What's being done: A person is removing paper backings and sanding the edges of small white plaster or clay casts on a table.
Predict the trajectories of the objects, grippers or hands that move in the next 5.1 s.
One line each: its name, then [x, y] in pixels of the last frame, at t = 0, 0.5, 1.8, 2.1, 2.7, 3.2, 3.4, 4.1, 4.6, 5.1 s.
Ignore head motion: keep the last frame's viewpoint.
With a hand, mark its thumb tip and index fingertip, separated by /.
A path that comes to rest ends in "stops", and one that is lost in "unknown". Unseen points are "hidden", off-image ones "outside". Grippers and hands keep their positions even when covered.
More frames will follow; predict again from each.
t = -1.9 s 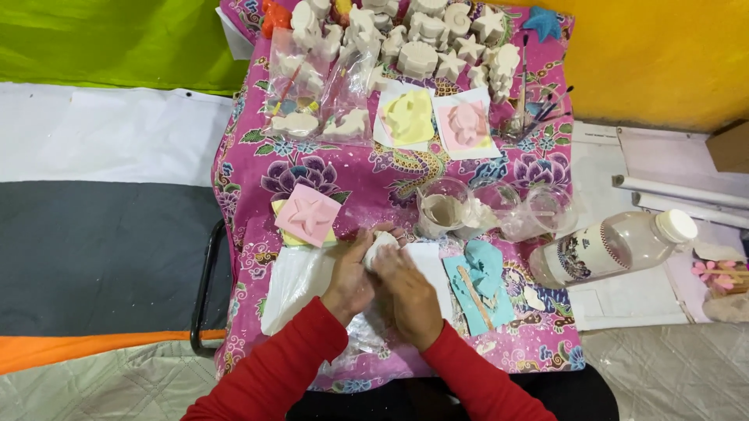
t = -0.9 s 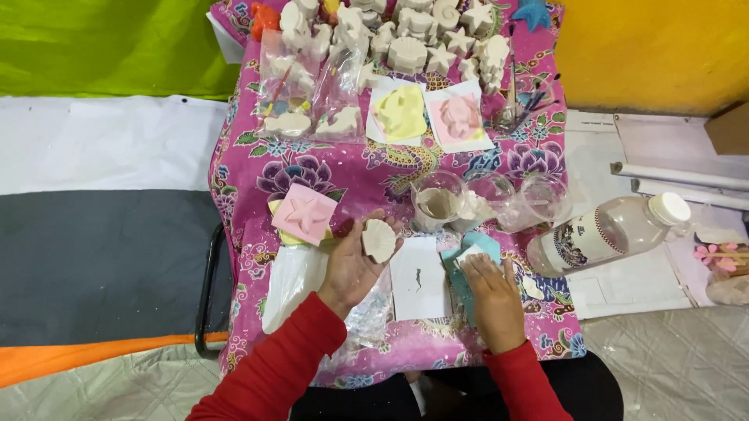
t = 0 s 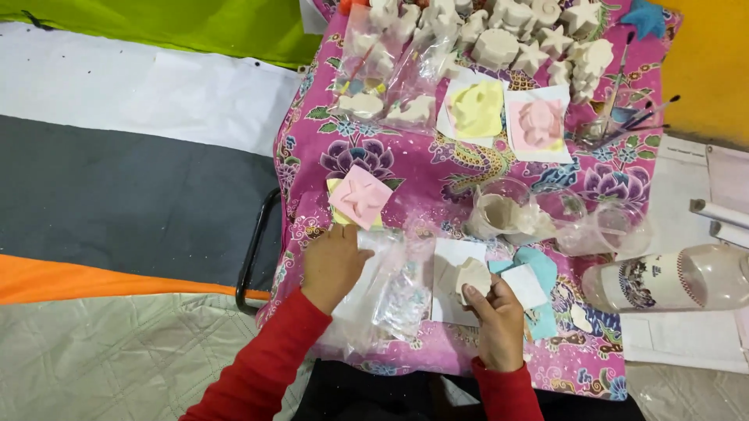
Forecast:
white plaster seashell cast: [472, 280] [478, 295] [508, 338] [495, 339] [494, 342] [504, 347] [526, 349] [535, 282] [518, 291] [511, 300]
clear plastic bag: [386, 287] [383, 294] [437, 300] [447, 311] [451, 314] [461, 317] [467, 324] [467, 307] [469, 314] [460, 317]
left hand: [372, 254]/[350, 238] [412, 259]/[403, 234] [423, 272]/[437, 280] [445, 283]/[453, 298] [453, 281]/[451, 299] [443, 296]/[437, 287] [454, 295]/[441, 290] [440, 270]/[451, 284] [442, 266]/[453, 283] [483, 296]/[485, 293]
right hand: [468, 288]/[474, 272] [472, 307]/[484, 282] [517, 344]/[500, 327] [512, 341]/[491, 330] [516, 351]/[493, 333] [517, 356]/[500, 338] [529, 359]/[514, 338] [532, 300]/[557, 270] [510, 303]/[531, 280] [513, 307]/[517, 291]

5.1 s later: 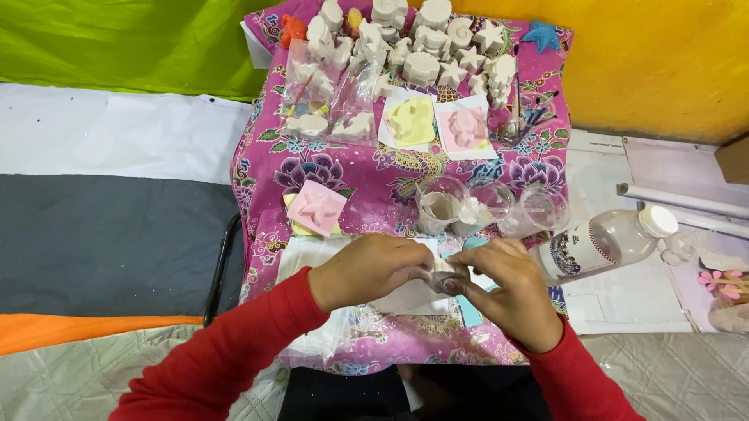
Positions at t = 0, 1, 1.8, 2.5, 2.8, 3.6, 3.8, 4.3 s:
white plaster seashell cast: [448, 274] [435, 255] [409, 251] [416, 266] [425, 250] [410, 237] [411, 247] [422, 249]
clear plastic bag: [407, 296] [410, 293] [406, 294] [402, 300] [406, 295] [414, 267] stops
left hand: [425, 275]/[426, 271] [427, 226]/[430, 237] [389, 233]/[396, 234] [411, 229]/[421, 224] [418, 241]/[424, 230] [399, 223]/[405, 216] [401, 212]/[411, 220] [412, 232]/[419, 230]
right hand: [452, 280]/[451, 265] [438, 244]/[440, 231] [432, 258]/[430, 237] [427, 265]/[430, 252] [436, 252]/[445, 242] [421, 256]/[437, 214] [414, 250]/[415, 227] [427, 252]/[433, 245]

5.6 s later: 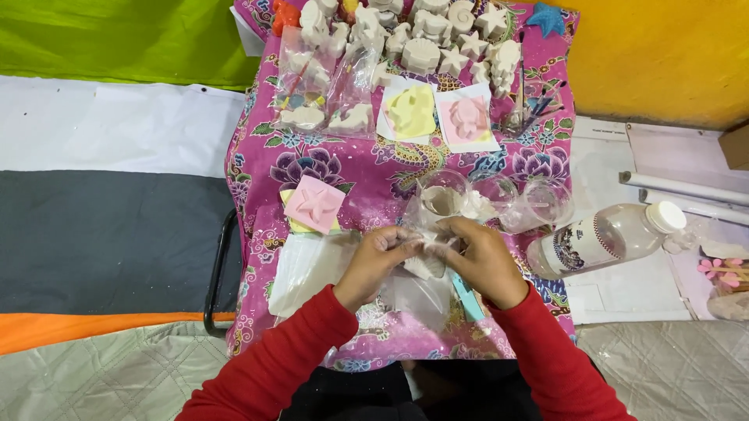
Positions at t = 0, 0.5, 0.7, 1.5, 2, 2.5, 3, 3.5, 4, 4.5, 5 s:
white plaster seashell cast: [424, 262] [424, 270] [432, 271] [436, 259] [421, 236] [415, 259] [418, 273] [407, 263] [422, 232] [422, 236] [402, 248]
clear plastic bag: [424, 275] [422, 287] [424, 290] [442, 248] [416, 216] [431, 230] [423, 247] [418, 230] [456, 210] [451, 213] [437, 226]
left hand: [423, 237]/[424, 239] [425, 230]/[425, 239] [432, 252]/[434, 248] [436, 263]/[439, 239] [398, 211]/[417, 221] [412, 219]/[399, 247] [413, 241]/[415, 245] [411, 227]/[415, 222] [406, 247]/[398, 250] [401, 249]/[396, 237] [406, 249]/[397, 242]
right hand: [431, 248]/[434, 232] [434, 259]/[440, 257] [443, 257]/[448, 255] [461, 210]/[462, 206] [432, 243]/[440, 220] [431, 256]/[432, 247] [443, 260]/[447, 261] [421, 270]/[432, 227] [443, 242]/[472, 218] [444, 244]/[474, 221] [407, 245]/[420, 218]

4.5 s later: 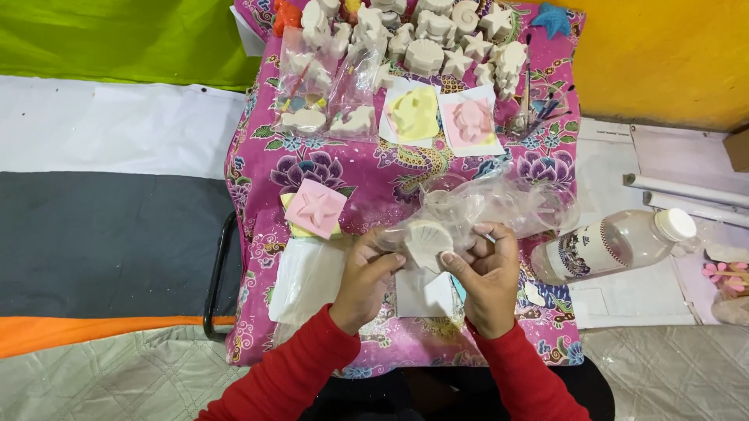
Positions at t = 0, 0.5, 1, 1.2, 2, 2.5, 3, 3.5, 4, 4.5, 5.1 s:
white plaster seashell cast: [427, 243] [406, 255] [385, 240] [386, 242] [402, 242] [405, 238] [393, 252] [391, 198] [375, 199] [372, 202] [372, 205]
clear plastic bag: [456, 220] [442, 233] [416, 221] [416, 228] [431, 231] [436, 229] [427, 218] [437, 161] [412, 184] [404, 194] [406, 197]
left hand: [405, 256]/[400, 244] [410, 256]/[401, 248] [400, 247]/[388, 230] [393, 244]/[383, 231] [402, 270]/[391, 234] [406, 268]/[398, 239] [395, 246]/[392, 238] [389, 181]/[392, 182] [370, 188]/[373, 207] [361, 184]/[361, 183] [363, 192]/[369, 184]
right hand: [449, 252]/[480, 228] [412, 252]/[425, 224] [400, 252]/[417, 239] [403, 253]/[417, 251] [410, 251]/[421, 244] [417, 251]/[423, 244] [423, 230]/[422, 236] [501, 106]/[500, 124] [548, 101]/[543, 99] [557, 116]/[527, 106] [542, 112]/[541, 118]

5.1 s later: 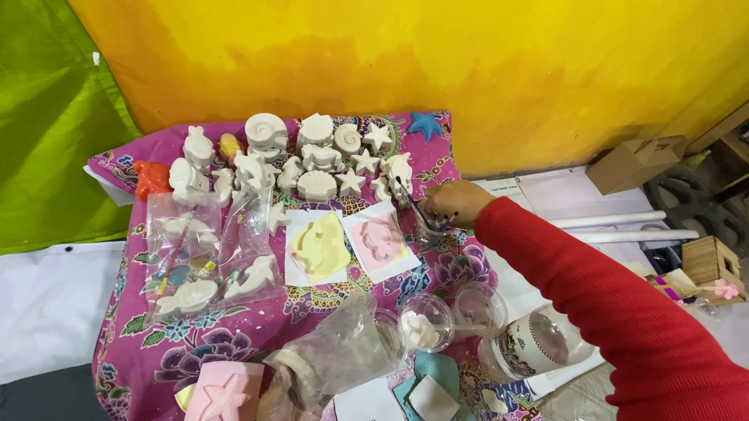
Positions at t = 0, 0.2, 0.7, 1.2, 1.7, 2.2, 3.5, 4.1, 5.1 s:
white plaster seashell cast: [293, 374] [294, 376] [296, 372] [296, 371] [308, 417] outside [320, 420] outside [317, 408]
clear plastic bag: [330, 349] [332, 348] [338, 342] [345, 344] [370, 403] [378, 418] [327, 393] [320, 398] [352, 401]
small green and white paint packet: hidden hidden hidden [496, 165] [478, 403] hidden hidden [317, 401] [316, 413]
left hand: [279, 360]/[284, 348] [280, 363]/[293, 340] [275, 363]/[272, 363] [274, 363]/[303, 346] [287, 409]/[313, 389] [286, 420]/[327, 385] [284, 397]/[325, 388] [284, 397]/[319, 393] outside/[320, 384]
right hand: [440, 214]/[441, 220] [440, 214]/[438, 220] [450, 212]/[437, 209] [513, 172]/[516, 161] [447, 376]/[434, 375] [415, 390]/[414, 384] [343, 367]/[329, 363] [334, 382]/[324, 378] [378, 406]/[371, 387]

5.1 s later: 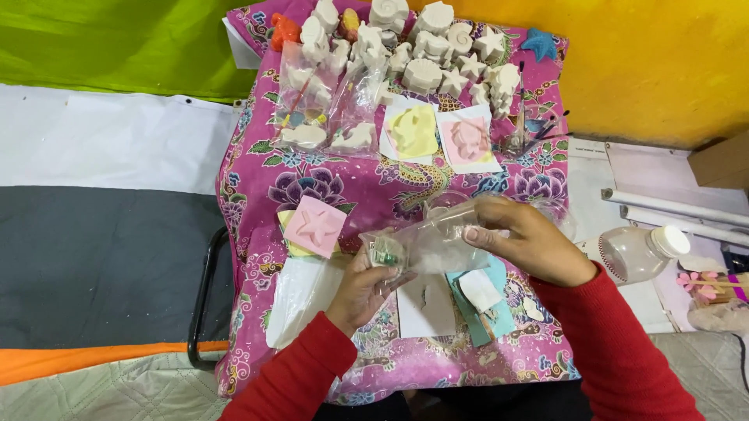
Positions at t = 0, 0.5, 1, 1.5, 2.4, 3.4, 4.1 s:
white plaster seashell cast: [386, 254] [378, 255] [391, 233] [385, 230] [400, 241] [335, 162] [309, 127]
clear plastic bag: [426, 243] [422, 240] [431, 214] [429, 213] [453, 235] [353, 112] [322, 95]
small green and white paint packet: [385, 257] [373, 251] [384, 224] [372, 226] [389, 231] hidden [300, 128]
blue paintbrush: hidden hidden [546, 127] [607, 159] [463, 215] [330, 123] [302, 96]
left hand: [396, 272]/[391, 239] [389, 256]/[386, 244] [386, 223]/[394, 211] [383, 224]/[391, 210] [397, 236]/[408, 213] [333, 151]/[325, 155] [293, 108]/[283, 103]
right hand: [464, 228]/[454, 225] [627, 91]/[626, 85] [557, 116]/[562, 115] [723, 132]/[715, 134] [527, 215]/[535, 202] [363, 116]/[365, 109] [308, 97]/[317, 87]

